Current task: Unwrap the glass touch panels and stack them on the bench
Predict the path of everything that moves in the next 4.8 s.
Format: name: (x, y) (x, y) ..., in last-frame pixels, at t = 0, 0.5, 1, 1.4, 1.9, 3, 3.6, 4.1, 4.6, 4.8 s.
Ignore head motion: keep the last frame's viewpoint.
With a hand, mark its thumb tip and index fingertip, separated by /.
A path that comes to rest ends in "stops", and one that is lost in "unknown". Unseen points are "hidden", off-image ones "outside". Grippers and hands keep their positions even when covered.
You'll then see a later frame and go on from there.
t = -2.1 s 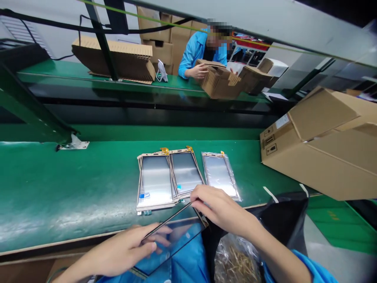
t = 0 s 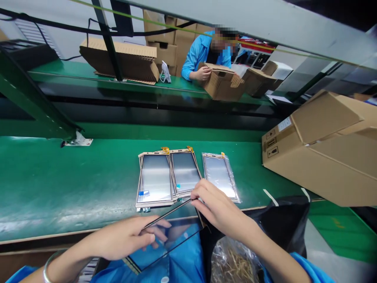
glass touch panel: (165, 234) (168, 222) (167, 183) (168, 184) (164, 189) (168, 198) (155, 184) (83, 192) outside outside
left hand: (157, 236)/(171, 226) (162, 216)/(171, 206) (160, 188)/(163, 176) (159, 191)/(160, 175) (155, 194)/(161, 181) (160, 203)/(165, 186) (155, 199)/(153, 182) unknown
right hand: (195, 200)/(192, 202) (216, 225)/(214, 231) unknown

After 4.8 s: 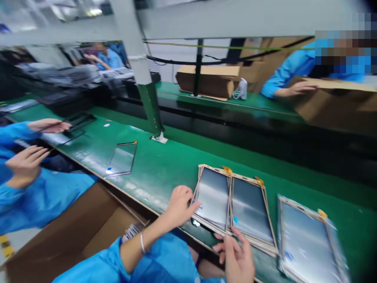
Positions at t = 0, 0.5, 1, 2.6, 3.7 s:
glass touch panel: (213, 197) (203, 215) (212, 247) (205, 248) (211, 190)
left hand: (196, 199)/(194, 203) (200, 206)/(208, 196) (214, 236)/(217, 231) (211, 251)/(222, 254) (202, 185)/(206, 174)
right hand: (226, 235)/(231, 227) (227, 250)/(217, 246) (264, 224)/(250, 226) (251, 243)/(244, 237) unknown

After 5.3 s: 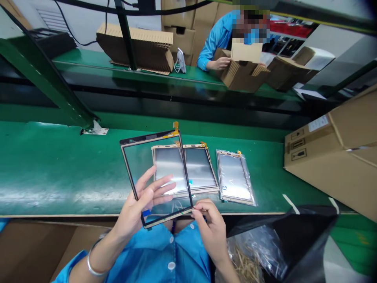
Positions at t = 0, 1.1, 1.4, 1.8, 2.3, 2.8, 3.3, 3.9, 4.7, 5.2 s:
glass touch panel: (158, 178) (38, 171) stops
glass touch panel: (170, 169) (170, 169) (170, 169) (171, 167) (182, 184) (180, 205) (170, 227) (164, 232) (168, 229) (175, 201)
left hand: (151, 187)/(154, 168) (52, 159)/(66, 151) (151, 181)/(152, 173) (165, 179)/(161, 164) (170, 186)/(171, 185) (168, 203)/(173, 196) (168, 221)/(177, 217) (164, 216)/(170, 216) (167, 224)/(176, 221) (176, 192)/(180, 190)
right hand: (196, 209)/(195, 211) (195, 188)/(190, 186) (191, 186)/(187, 186) (189, 187)/(184, 186) (209, 167)/(197, 174) (207, 173)/(203, 183) (192, 186)/(188, 192) (209, 208)/(203, 213) (202, 199)/(202, 205) (231, 231)/(226, 239)

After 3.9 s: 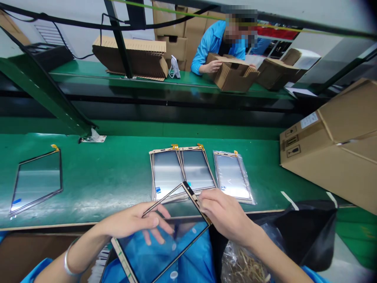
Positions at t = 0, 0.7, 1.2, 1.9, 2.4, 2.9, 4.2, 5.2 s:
glass touch panel: (162, 233) (165, 231) (172, 203) (168, 174) (167, 179) (174, 194) (94, 174) (102, 175)
tan adhesive backing strip: hidden hidden hidden hidden (187, 211) (267, 155) hidden hidden
left hand: (163, 219)/(168, 220) (166, 227)/(175, 224) (173, 194)/(178, 193) (158, 178)/(160, 161) (157, 184)/(163, 169) (166, 199)/(170, 181) (91, 178)/(79, 165) (159, 168)/(155, 156)
right hand: (206, 208)/(200, 213) (199, 200)/(199, 206) (229, 230)/(225, 238) (225, 215)/(220, 213) (198, 211)/(194, 217) (281, 187)/(287, 196) (238, 219)/(236, 215) (182, 185)/(181, 178)

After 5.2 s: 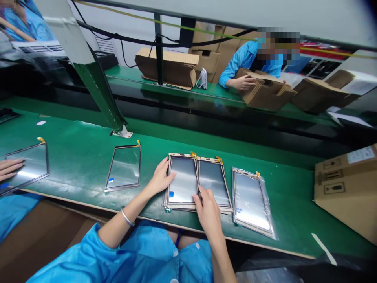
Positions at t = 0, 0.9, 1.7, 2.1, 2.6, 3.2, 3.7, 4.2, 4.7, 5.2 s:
glass touch panel: (182, 180) (185, 218) (179, 233) (177, 234) (179, 231) (179, 234) (181, 235) (177, 234) (178, 231) (182, 230)
left hand: (177, 171)/(174, 158) (179, 209)/(188, 196) (173, 227)/(189, 220) (176, 228)/(191, 221) (175, 225)/(189, 217) (173, 233)/(190, 223) (173, 233)/(192, 222) (175, 223)/(188, 216) (178, 224)/(190, 217) (181, 221)/(194, 212)
right hand: (196, 194)/(196, 186) (219, 190)/(215, 200) (212, 206)/(209, 210) (217, 208)/(214, 209) (224, 226)/(218, 228) (213, 209)/(213, 219) (216, 218)/(211, 220) (226, 232)/(219, 233) (229, 216)/(225, 212) (222, 226)/(216, 233)

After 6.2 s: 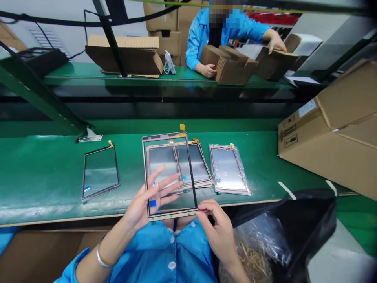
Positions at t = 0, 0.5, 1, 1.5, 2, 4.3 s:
glass touch panel: (170, 175) (170, 187) (160, 177) (157, 179) (132, 162) (16, 187)
tan adhesive backing strip: hidden hidden hidden (173, 214) (225, 239) hidden
left hand: (161, 182)/(165, 166) (161, 189)/(168, 177) (152, 185)/(155, 171) (152, 194)/(154, 177) (142, 178)/(135, 162) (16, 174)/outside
right hand: (199, 209)/(197, 210) (184, 192)/(186, 200) (206, 200)/(204, 198) (194, 207)/(193, 211) (231, 246)/(232, 254) (196, 200)/(192, 196)

